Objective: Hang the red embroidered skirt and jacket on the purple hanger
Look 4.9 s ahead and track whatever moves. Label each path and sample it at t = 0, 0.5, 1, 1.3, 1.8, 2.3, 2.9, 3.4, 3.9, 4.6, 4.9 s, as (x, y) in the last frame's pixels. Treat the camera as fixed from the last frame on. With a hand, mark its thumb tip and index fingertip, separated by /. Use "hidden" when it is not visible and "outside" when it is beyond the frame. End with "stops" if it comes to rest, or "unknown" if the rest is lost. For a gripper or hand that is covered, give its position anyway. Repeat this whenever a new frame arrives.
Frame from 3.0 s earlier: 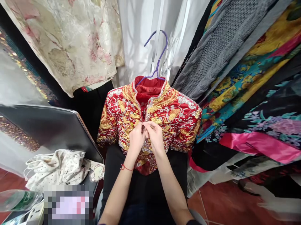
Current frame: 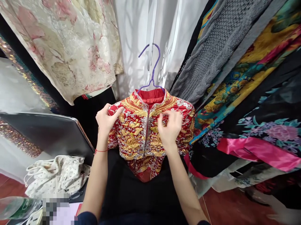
red and gold embroidered jacket: (148, 125) (146, 126) (147, 125) (148, 125) (149, 121) (150, 125) (152, 126) (153, 126) (154, 127) (159, 129) (164, 131)
left hand: (121, 108)/(113, 114) (121, 109)/(113, 114) (121, 109)/(114, 111) (134, 114)/(123, 110) (146, 112)/(141, 120) (143, 130)/(139, 136) (138, 144)/(135, 150) (131, 143)/(128, 151) (127, 124)/(118, 119) unknown
right hand: (163, 113)/(165, 113) (147, 112)/(149, 116) (149, 111)/(150, 117) (148, 119)/(149, 124) (147, 121)/(147, 126) (145, 139)/(146, 144) (142, 151)/(143, 156) (142, 151)/(142, 154) (152, 100)/(164, 95) (156, 101)/(161, 101) (161, 101)/(164, 103)

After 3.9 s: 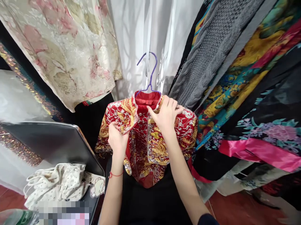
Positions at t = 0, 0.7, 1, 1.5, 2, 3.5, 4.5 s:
red and gold embroidered jacket: (154, 131) (161, 133) (165, 135) (171, 140) (176, 151) outside hidden
red embroidered skirt: (140, 159) (140, 159) (140, 159) (140, 145) (138, 146) (140, 148) (140, 148)
right hand: (152, 105)/(163, 99) (155, 105)/(161, 105) (160, 105)/(164, 107) (160, 115)/(165, 109) (177, 122)/(176, 123) (187, 185)/(175, 171) outside

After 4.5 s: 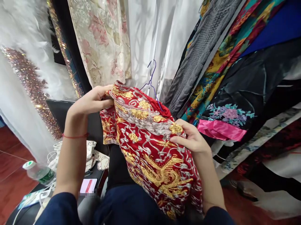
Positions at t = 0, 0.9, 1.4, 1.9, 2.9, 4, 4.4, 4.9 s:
red and gold embroidered jacket: (155, 153) (151, 136) (132, 131) (77, 103) (84, 114) (79, 112) stops
red embroidered skirt: (153, 103) (153, 103) (153, 103) (153, 103) (153, 103) (146, 108) (149, 109) (148, 112)
left hand: (122, 104)/(122, 104) (134, 123)/(144, 114) (119, 111)/(118, 109) unknown
right hand: (169, 138)/(169, 135) (162, 95)/(166, 98) (129, 108)/(130, 104) (92, 102)/(83, 97) (95, 137)/(87, 135) (151, 108)/(149, 109) (135, 109)/(135, 110) (162, 106)/(161, 112)

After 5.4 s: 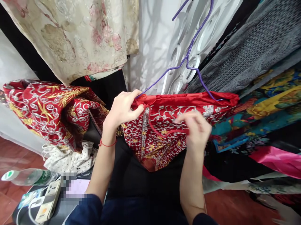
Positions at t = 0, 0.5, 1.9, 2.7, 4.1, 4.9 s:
left hand: (141, 105)/(142, 98) (144, 106)/(144, 100) (137, 108)/(144, 88) (135, 102)/(141, 89) (150, 105)/(146, 109) (135, 89)/(129, 84)
right hand: (188, 117)/(180, 119) (152, 123)/(149, 126) (147, 122)/(151, 130) (159, 152)/(157, 138) (142, 114)/(143, 123) (200, 105)/(207, 99)

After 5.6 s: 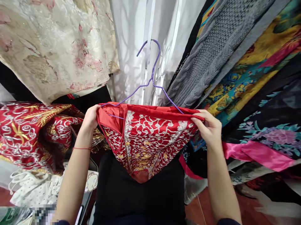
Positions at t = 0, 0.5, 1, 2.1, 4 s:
red embroidered skirt: (148, 137) (146, 151) (151, 178) (150, 189) outside
left hand: (101, 106)/(102, 108) (107, 119)/(108, 115) (108, 148)/(119, 138) (133, 162)/(125, 152) outside
right hand: (192, 118)/(190, 118) (196, 138)/(195, 136) (197, 182)/(193, 177) (190, 202)/(188, 201) (24, 134)/(15, 118)

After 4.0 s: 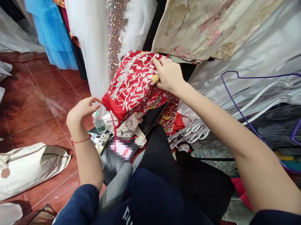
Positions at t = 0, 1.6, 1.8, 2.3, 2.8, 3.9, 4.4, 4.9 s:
red embroidered skirt: (134, 84) (166, 57) (185, 76) (261, 105) (250, 124) (237, 147) (242, 143) (254, 144)
left hand: (100, 105)/(103, 104) (167, 102)/(152, 91) (169, 67)/(168, 73) (229, 68)/(225, 77) (259, 61)/(229, 80) (212, 97)/(208, 101) (242, 91)/(229, 94) (232, 95)/(223, 98)
right hand: (152, 75)/(153, 60) (195, 57)/(192, 52) (209, 86)/(206, 82) (286, 136)/outside (277, 154)/(289, 148) outside outside outside

